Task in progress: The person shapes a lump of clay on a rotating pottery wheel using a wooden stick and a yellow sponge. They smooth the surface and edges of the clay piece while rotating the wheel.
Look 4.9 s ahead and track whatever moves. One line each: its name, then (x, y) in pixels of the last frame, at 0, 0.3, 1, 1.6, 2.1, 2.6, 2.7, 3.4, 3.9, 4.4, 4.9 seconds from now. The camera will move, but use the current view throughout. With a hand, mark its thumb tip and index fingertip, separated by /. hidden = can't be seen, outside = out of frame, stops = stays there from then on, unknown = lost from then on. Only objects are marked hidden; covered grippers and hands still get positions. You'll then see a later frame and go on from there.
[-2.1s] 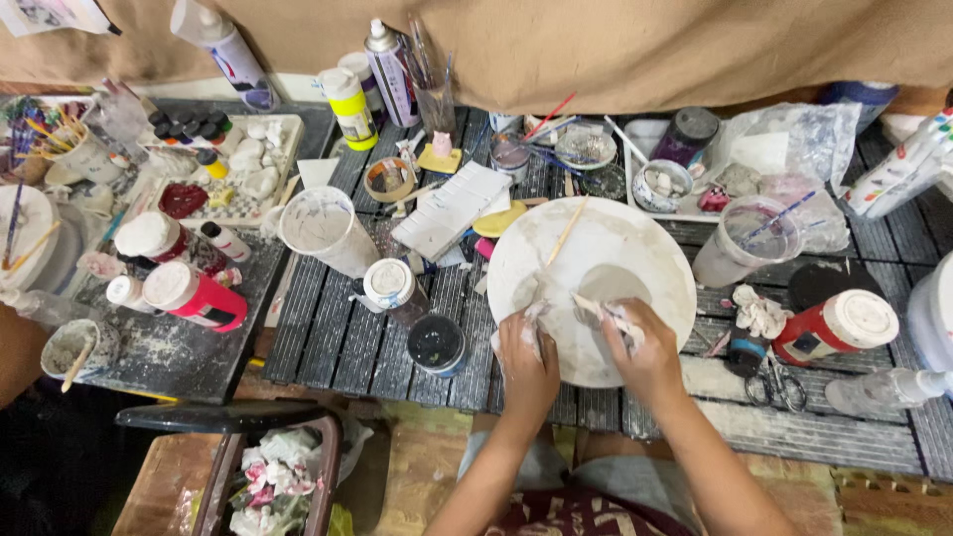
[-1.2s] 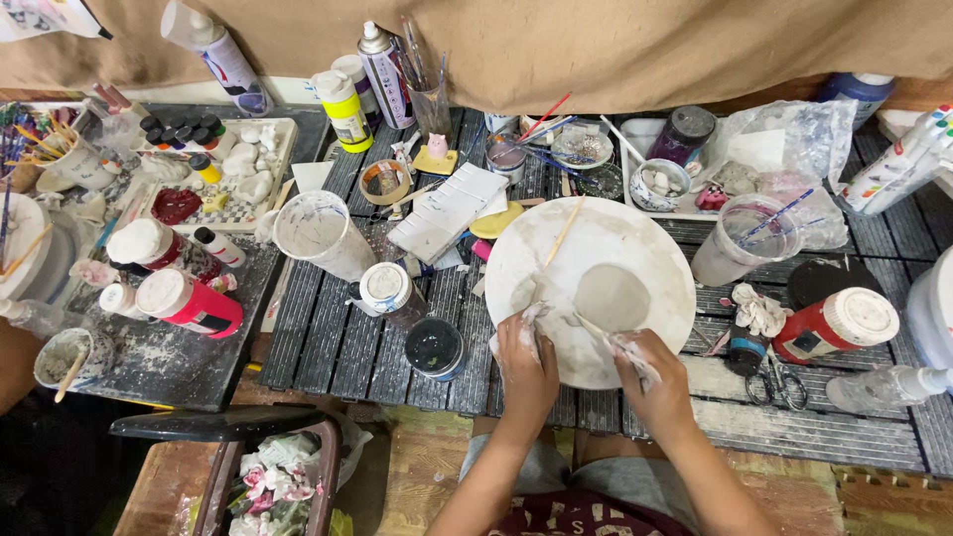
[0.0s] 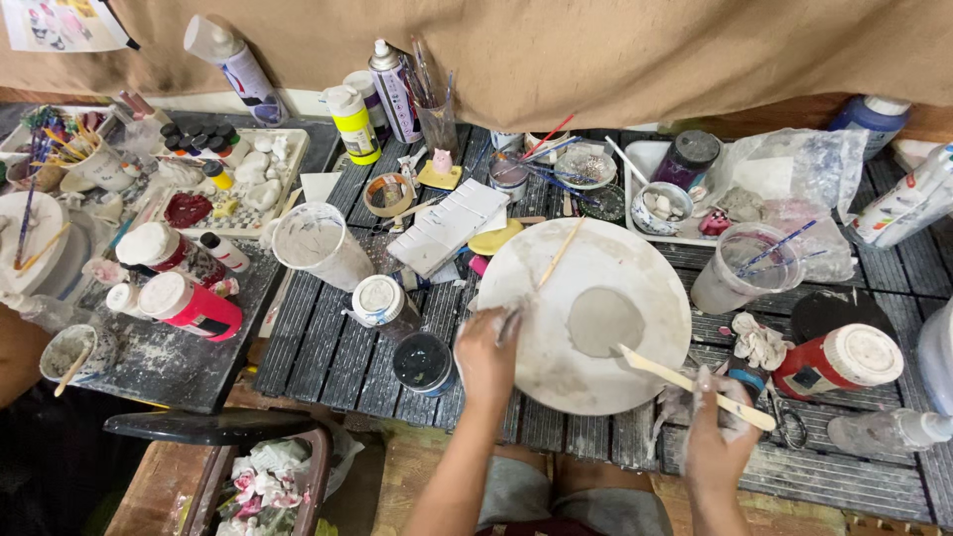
wooden modeling tool: (697, 387) (737, 391) (693, 360) (672, 349) (654, 319) (624, 288) (631, 277) (578, 269) (554, 267) (566, 257) (554, 266)
gray clay disc: (605, 322) (605, 322) (601, 324) (583, 329) (573, 330) stops
left hand: (517, 316)/(511, 314) (522, 331)/(519, 312) (539, 338)/(545, 319) (512, 328)/(509, 306) (523, 338)/(521, 310) (514, 333)/(510, 303) (508, 336)/(493, 302) (498, 335)/(478, 298) (493, 331)/(477, 296) (491, 330)/(478, 294) (494, 330)/(487, 295)
right hand: (706, 384)/(695, 387) (748, 389)/(737, 385) (690, 361)/(686, 362) (668, 353)/(664, 342) (656, 329)/(651, 322) (631, 294)/(623, 286) (626, 282)/(625, 277) (578, 274)/(575, 274) (548, 273)/(543, 270) (563, 257)/(560, 254) (549, 271)/(542, 260)

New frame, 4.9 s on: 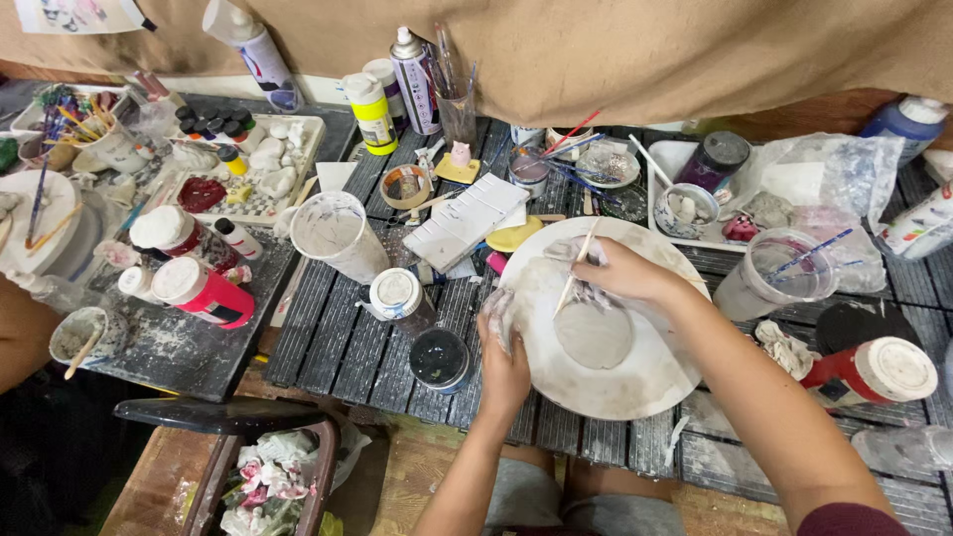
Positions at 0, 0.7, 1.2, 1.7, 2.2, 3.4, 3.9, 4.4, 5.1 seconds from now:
wooden modeling tool: (576, 265) (589, 260) (611, 261) (624, 264) (640, 264) (667, 297) (648, 280) (623, 282) (617, 283)
left hand: (515, 329)/(509, 294) (514, 328)/(509, 294) (537, 328)/(539, 307) (554, 340)/(549, 308) (569, 354)/(558, 299) (592, 334)/(585, 298) (562, 332)/(555, 292) (555, 325)/(540, 294) (565, 330)/(551, 292)
right hand: (571, 271)/(563, 259) (582, 265)/(579, 262) (601, 263)/(599, 268) (621, 272)/(619, 267) (636, 267)/(633, 282) (669, 303)/(664, 294) (644, 288)/(642, 282) (621, 291)/(617, 286) (621, 291)/(618, 284)

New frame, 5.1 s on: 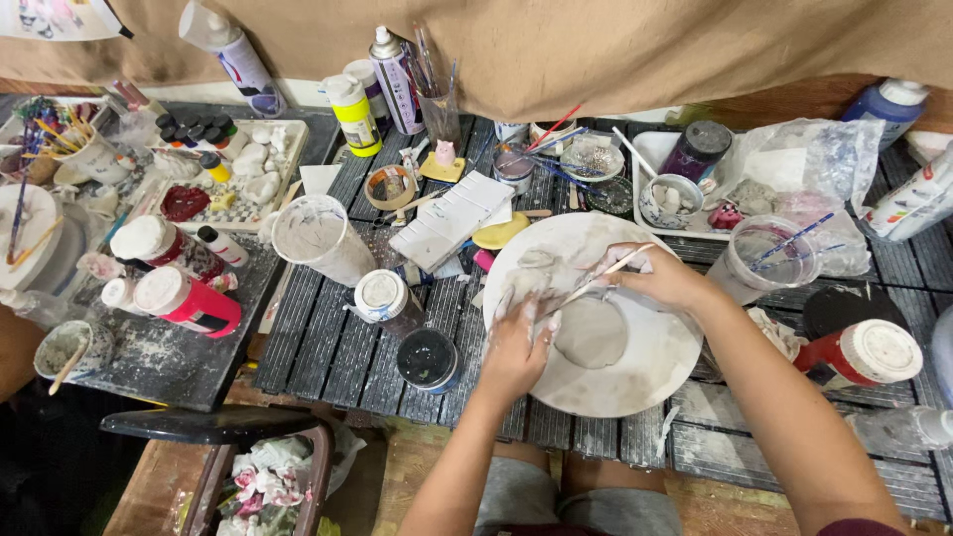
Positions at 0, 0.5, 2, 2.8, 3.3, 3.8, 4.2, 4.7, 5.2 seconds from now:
wooden modeling tool: (602, 277) (590, 272) (656, 303) (687, 322) (669, 325) (650, 323) (612, 283) (583, 259) (551, 257)
left hand: (550, 325)/(536, 288) (544, 322)/(529, 280) (587, 334)/(584, 292) (601, 321)/(606, 297) (537, 314)/(546, 286) (525, 315)/(526, 294) (496, 317)/(468, 280) (487, 303)/(474, 273) (491, 309)/(476, 282)
right hand: (606, 285)/(603, 277) (591, 283)/(584, 272) (652, 310)/(651, 298) (680, 317)/(680, 315) (658, 329)/(654, 325) (653, 332)/(646, 328) (619, 291)/(611, 285) (584, 270)/(581, 267) (561, 260)/(559, 253)

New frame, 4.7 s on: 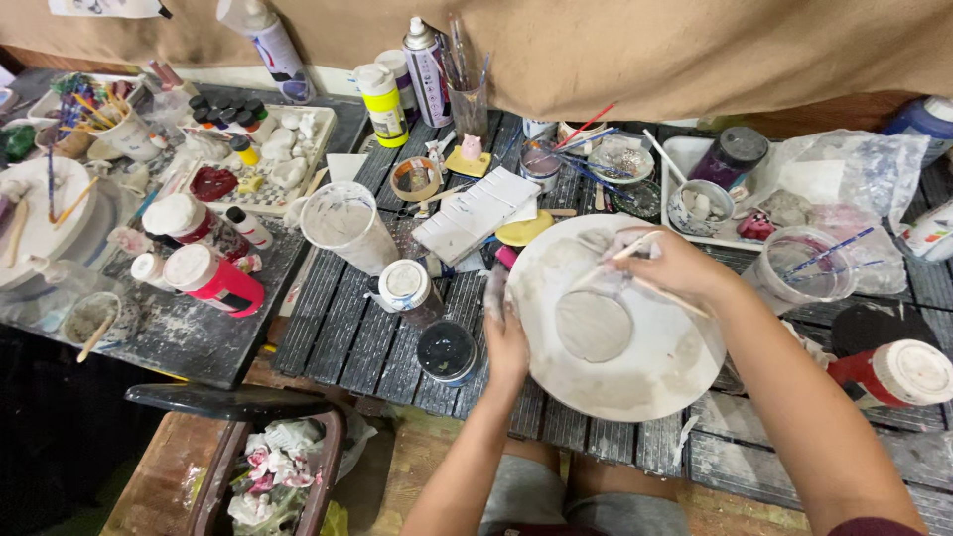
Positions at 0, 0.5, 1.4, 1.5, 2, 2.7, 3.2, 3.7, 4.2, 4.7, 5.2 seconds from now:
wooden modeling tool: (610, 262) (578, 258) (545, 310) (542, 303) (543, 271) (570, 253) (584, 265) (630, 263) (708, 276) (721, 370) (627, 404)
gray clay disc: (593, 325) (593, 325) (593, 325) (593, 325) (593, 325) (593, 325) (593, 325) (593, 325) (593, 325) (593, 325) (617, 336)
left hand: (511, 300)/(500, 269) (514, 306)/(501, 279) (510, 305)/(510, 279) (510, 305)/(511, 281) (513, 308)/(512, 286) (513, 321)/(510, 298) (521, 331)/(514, 308) (526, 348)/(512, 321) (563, 342)/(562, 311) (570, 350)/(572, 307) (571, 348)/(569, 305)
right hand: (611, 273)/(608, 270) (588, 262)/(586, 255) (524, 293)/(538, 293) (524, 293)/(541, 291) (531, 258)/(545, 258) (560, 246)/(570, 254) (580, 251)/(580, 253) (631, 244)/(637, 258) (739, 267)/(727, 281) (719, 375)/(722, 369) (620, 404)/(617, 394)

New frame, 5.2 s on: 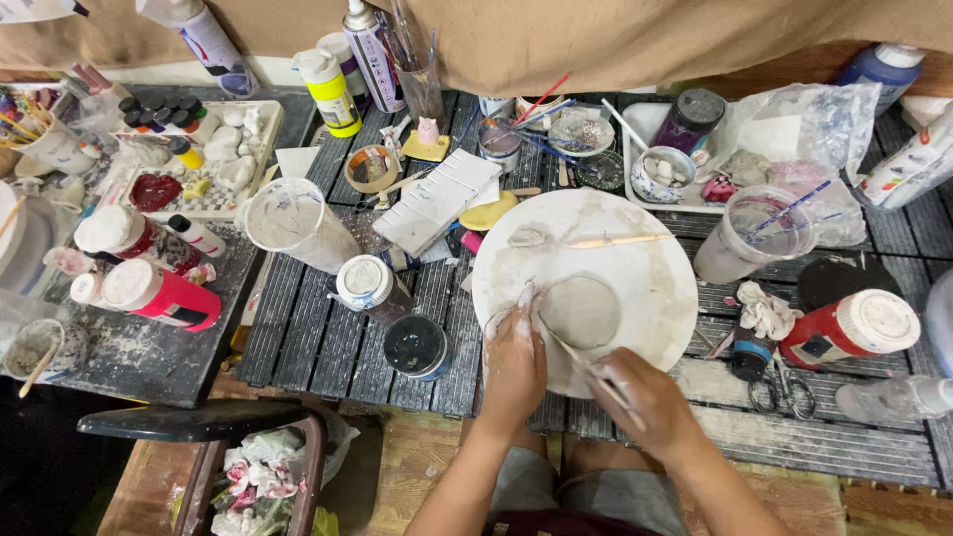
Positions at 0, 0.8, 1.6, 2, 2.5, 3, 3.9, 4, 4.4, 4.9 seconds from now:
wooden modeling tool: (596, 378) (685, 344) (709, 282) (653, 301) (657, 336) (669, 387) (685, 400) (711, 375) (645, 397) (684, 390)
gray clay disc: (579, 311) (578, 309) (574, 310) (581, 310) (589, 304) (598, 301) (602, 305) (602, 306) (590, 309) (554, 280)
left hand: (536, 327)/(529, 284) (528, 325)/(524, 278) (524, 322)/(522, 275) (541, 330)/(538, 296) (576, 347)/(551, 302) (596, 357)/(559, 308) (594, 292)/(598, 259) (596, 292)/(604, 262) (605, 288)/(618, 263) (510, 284)/(513, 253)
right hand: (589, 379)/(585, 369) (684, 350)/(676, 335) (708, 285)/(698, 278) (657, 311)/(647, 301) (659, 344)/(662, 333) (664, 391)/(659, 389) (678, 392)/(674, 390) (715, 371)/(708, 378) (638, 397)/(640, 400) (680, 394)/(683, 375)

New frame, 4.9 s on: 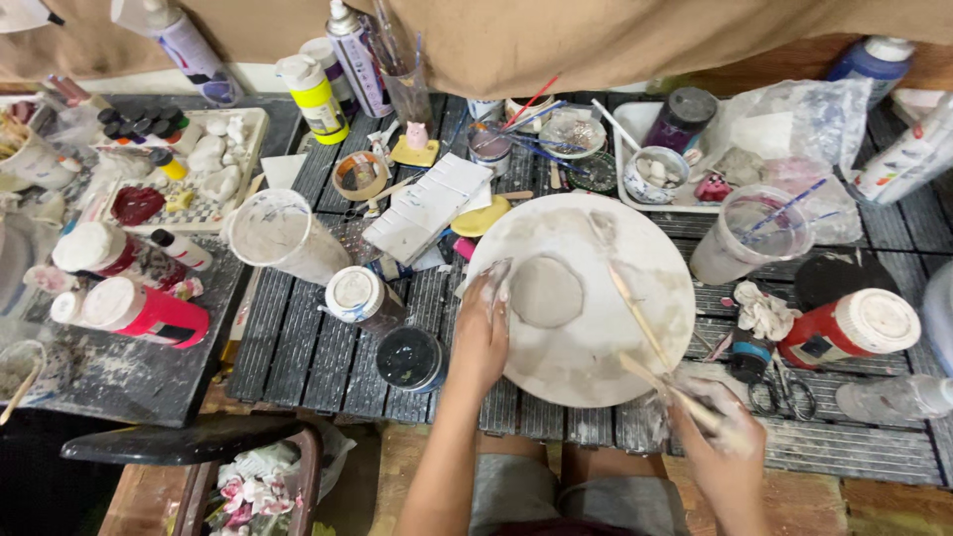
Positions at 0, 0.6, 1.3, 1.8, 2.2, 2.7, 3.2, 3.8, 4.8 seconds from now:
wooden modeling tool: (679, 399) (556, 375) (596, 365) (624, 366) (695, 340) (635, 348) (626, 299) (602, 264) (552, 236)
gray clay disc: (545, 292) (549, 302) (549, 302) (549, 302) (549, 302) (548, 308) stops
left hand: (500, 297)/(502, 265) (492, 335)/(472, 283) (495, 340)/(484, 292) (496, 342)/(490, 292) (517, 344)/(488, 291) (525, 336)/(504, 285) (522, 325)/(514, 278) (512, 320)/(507, 272) (484, 305)/(487, 277)
right hand: (675, 404)/(678, 383) (559, 386)/(557, 367) (605, 375)/(594, 367) (629, 374)/(616, 370) (686, 339)/(679, 329) (632, 353)/(633, 344) (630, 313)/(627, 298) (622, 274)/(610, 261) (548, 243)/(543, 239)

